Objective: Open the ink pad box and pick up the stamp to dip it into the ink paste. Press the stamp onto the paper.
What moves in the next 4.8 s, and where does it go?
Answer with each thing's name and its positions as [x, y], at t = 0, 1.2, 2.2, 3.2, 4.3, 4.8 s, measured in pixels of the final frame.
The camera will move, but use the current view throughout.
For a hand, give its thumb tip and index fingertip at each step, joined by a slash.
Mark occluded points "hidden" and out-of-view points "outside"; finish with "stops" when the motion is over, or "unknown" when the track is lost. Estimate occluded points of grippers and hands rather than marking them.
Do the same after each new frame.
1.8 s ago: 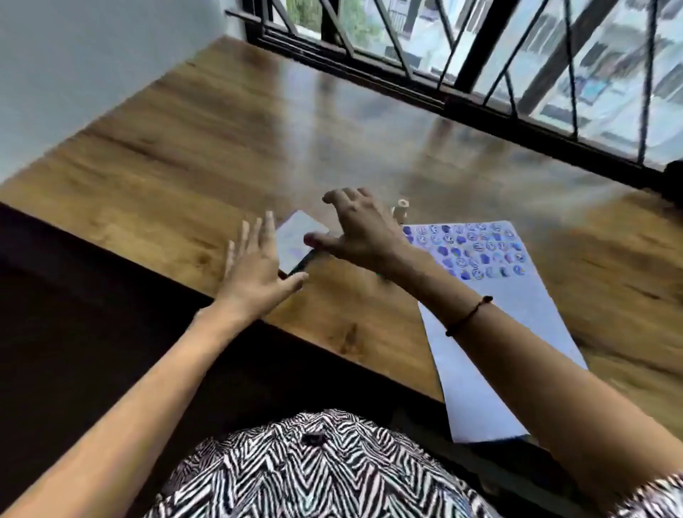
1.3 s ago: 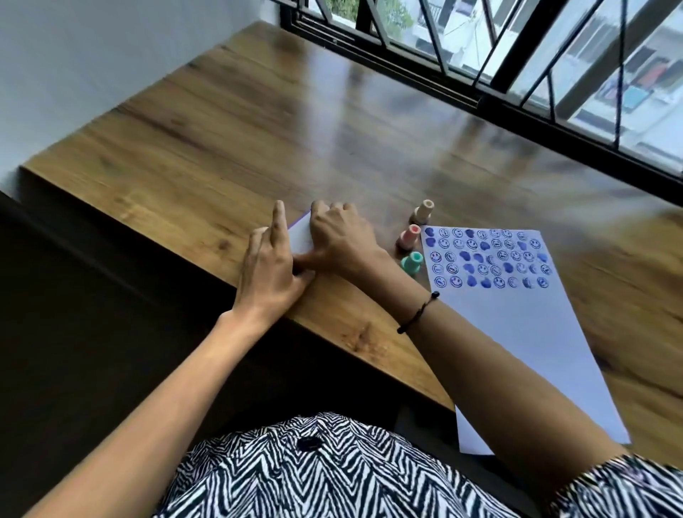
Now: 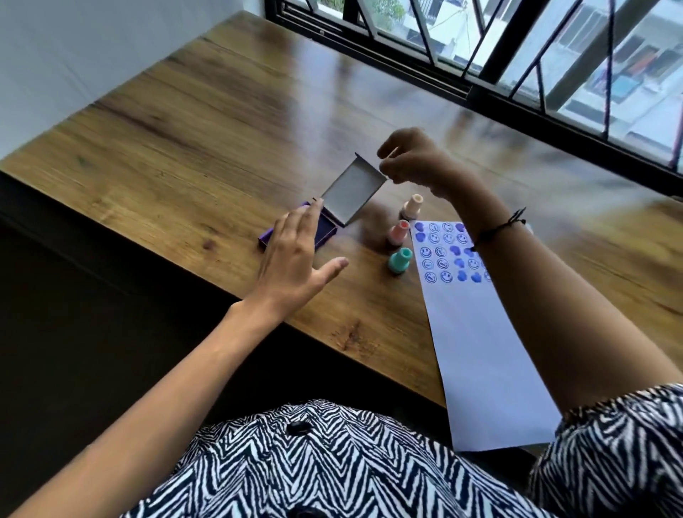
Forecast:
cream stamp: [412, 206] [285, 206] hidden [449, 293] [470, 284] [476, 300]
cream stamp cap: hidden [253, 222] [254, 229] [433, 338] [425, 342] [430, 312]
left hand: [345, 258]/[316, 197] [254, 216]/[258, 220] [255, 228]/[257, 224] [429, 342]/[429, 323] [433, 348]/[427, 327] [430, 319]/[431, 300]
right hand: [387, 169]/[383, 162] [295, 206]/[285, 200] [289, 235]/[284, 232] [452, 290]/[443, 282] [465, 280]/[462, 273] [466, 298]/[472, 288]

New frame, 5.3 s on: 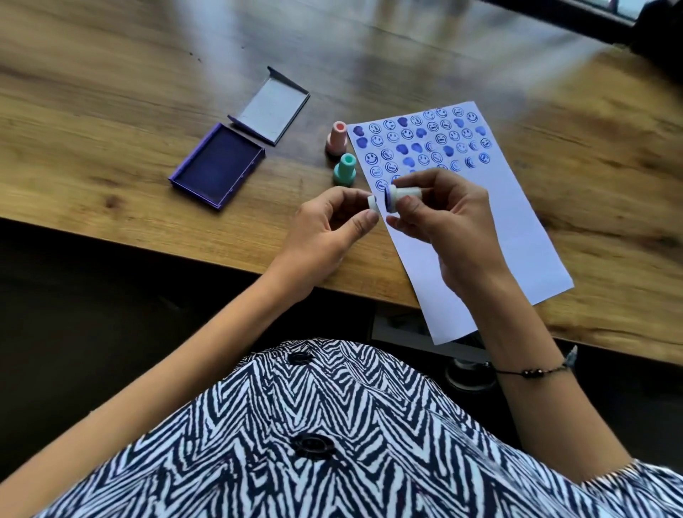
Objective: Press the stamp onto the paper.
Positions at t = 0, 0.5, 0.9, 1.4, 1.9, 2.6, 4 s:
cream stamp: [402, 198] [231, 154] [196, 174] [212, 144] [423, 189] [404, 197] [445, 213]
cream stamp cap: [372, 203] [216, 202] [184, 209] [199, 204] hidden hidden [402, 226]
left hand: [377, 214]/[382, 198] [224, 200]/[231, 203] [190, 203]/[197, 209] [206, 202]/[210, 201] [409, 244]/[397, 237] [404, 247]/[392, 237] [406, 231]/[403, 214]
right hand: [394, 198]/[395, 188] [232, 142]/[218, 148] [197, 162]/[189, 165] [205, 142]/[191, 147] [420, 190]/[415, 182] [416, 184]/[408, 179] [431, 209]/[442, 201]

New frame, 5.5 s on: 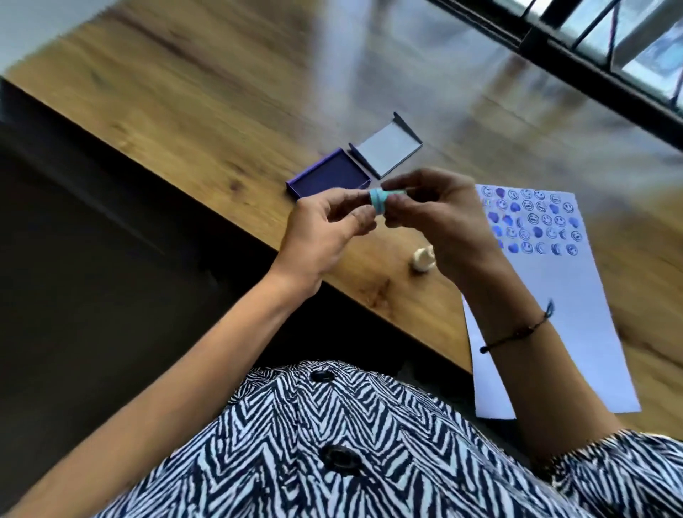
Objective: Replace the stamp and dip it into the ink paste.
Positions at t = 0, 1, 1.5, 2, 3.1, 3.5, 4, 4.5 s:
teal stamp: [391, 200] [312, 174] [313, 165] [313, 193] [330, 166] [344, 159] [349, 173] [343, 176]
teal stamp cap: [376, 201] [287, 194] [280, 197] [281, 197] [287, 193] [293, 190] [298, 186] [301, 188]
left hand: [373, 208]/[377, 189] [280, 178]/[289, 186] [269, 178]/[276, 185] [271, 178]/[278, 187] [280, 177]/[286, 184] [290, 175]/[295, 183] [297, 179]/[303, 184] [299, 176]/[304, 181]
right hand: [385, 201]/[381, 187] [316, 180]/[306, 172] [320, 163]/[302, 161] [305, 172]/[321, 167] [329, 164]/[321, 162] [348, 164]/[338, 159] [352, 167]/[342, 163] [345, 177]/[332, 169]

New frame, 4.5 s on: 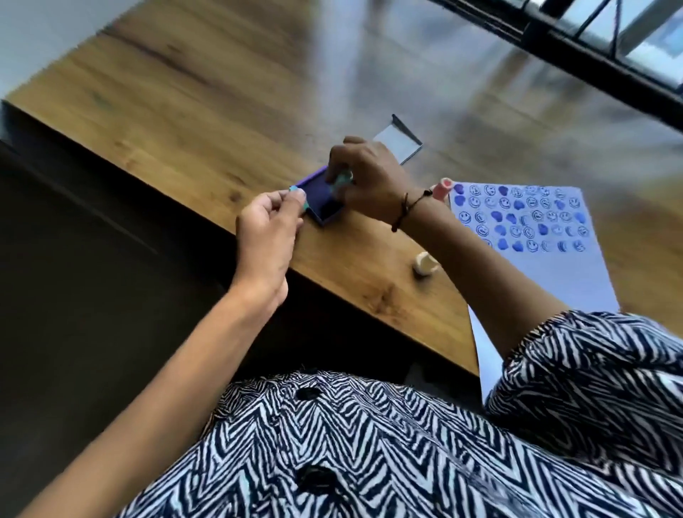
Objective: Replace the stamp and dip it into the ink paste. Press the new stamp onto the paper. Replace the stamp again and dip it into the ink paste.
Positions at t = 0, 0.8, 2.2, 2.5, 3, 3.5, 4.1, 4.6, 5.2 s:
teal stamp: [343, 183] [520, 259] [550, 251] [586, 286] [527, 292] [502, 267] [533, 275] [468, 288] [455, 284]
teal stamp cap: [300, 199] [511, 325] hidden [508, 307] [505, 283] [493, 272] [515, 270] hidden hidden
left hand: [298, 187]/[302, 192] [515, 320]/[498, 306] [508, 318]/[502, 316] [518, 311]/[505, 293] [504, 286]/[509, 278] [494, 277]/[480, 260] [515, 274]/[509, 260] [480, 244]/[477, 223] [395, 212]/[402, 198]
right hand: [344, 184]/[331, 177] [532, 259]/[522, 247] [546, 251]/[538, 240] [569, 279]/[583, 270] [515, 287]/[526, 280] [505, 258]/[509, 267] [532, 267]/[532, 266] [463, 285]/[466, 278] [438, 185]/[427, 176]

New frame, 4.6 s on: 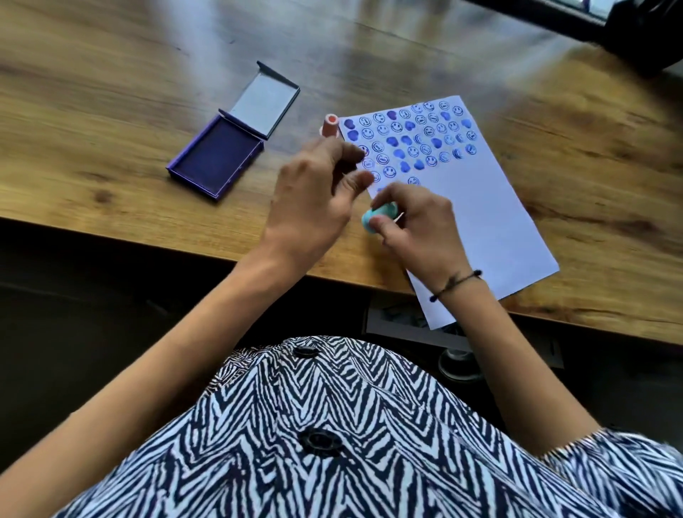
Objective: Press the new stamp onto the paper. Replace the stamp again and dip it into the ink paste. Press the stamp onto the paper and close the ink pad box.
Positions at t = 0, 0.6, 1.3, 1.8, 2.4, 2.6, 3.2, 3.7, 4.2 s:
pink stamp: [330, 126] [318, 135] [217, 104] hidden hidden hidden [332, 114] [437, 166] [430, 174]
pink stamp cap: hidden hidden [181, 162] [194, 167] [199, 174] [201, 174] [252, 158] hidden hidden
left hand: [369, 165]/[362, 146] [281, 159]/[284, 143] [185, 161]/[189, 164] [204, 164]/[201, 163] [207, 173]/[206, 168] [206, 172]/[203, 167] [262, 164]/[262, 155] [455, 226]/[442, 225] [459, 231]/[441, 222]
right hand: [373, 214]/[374, 206] [323, 122]/[311, 117] [219, 96]/[212, 95] [219, 119]/[212, 121] [219, 133]/[210, 133] [210, 143]/[201, 139] [327, 117]/[326, 110] [440, 160]/[434, 156] [435, 160]/[429, 158]

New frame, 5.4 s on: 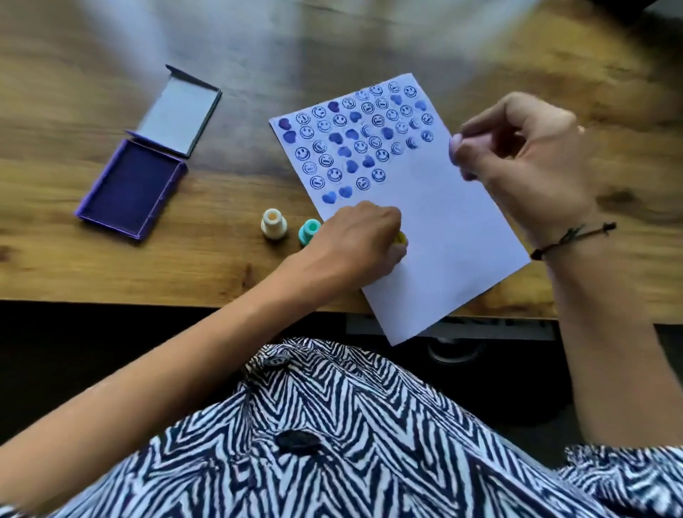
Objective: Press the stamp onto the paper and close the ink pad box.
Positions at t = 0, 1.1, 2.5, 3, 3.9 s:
grey ink pad lid: [178, 113] [178, 113] [99, 92] [132, 187] [118, 188]
pink stamp: [470, 147] [313, 196] [239, 189] stops
pink stamp cap: [401, 239] [296, 198] hidden hidden hidden
left hand: [407, 236]/[389, 232] [302, 191]/[305, 206] [139, 144]/[66, 92] [35, 194]/[48, 143] [55, 196]/[66, 140]
right hand: [457, 141]/[459, 136] [288, 189]/[296, 187] [83, 31]/[70, 97] [121, 227]/[129, 145] [94, 228]/[107, 142]

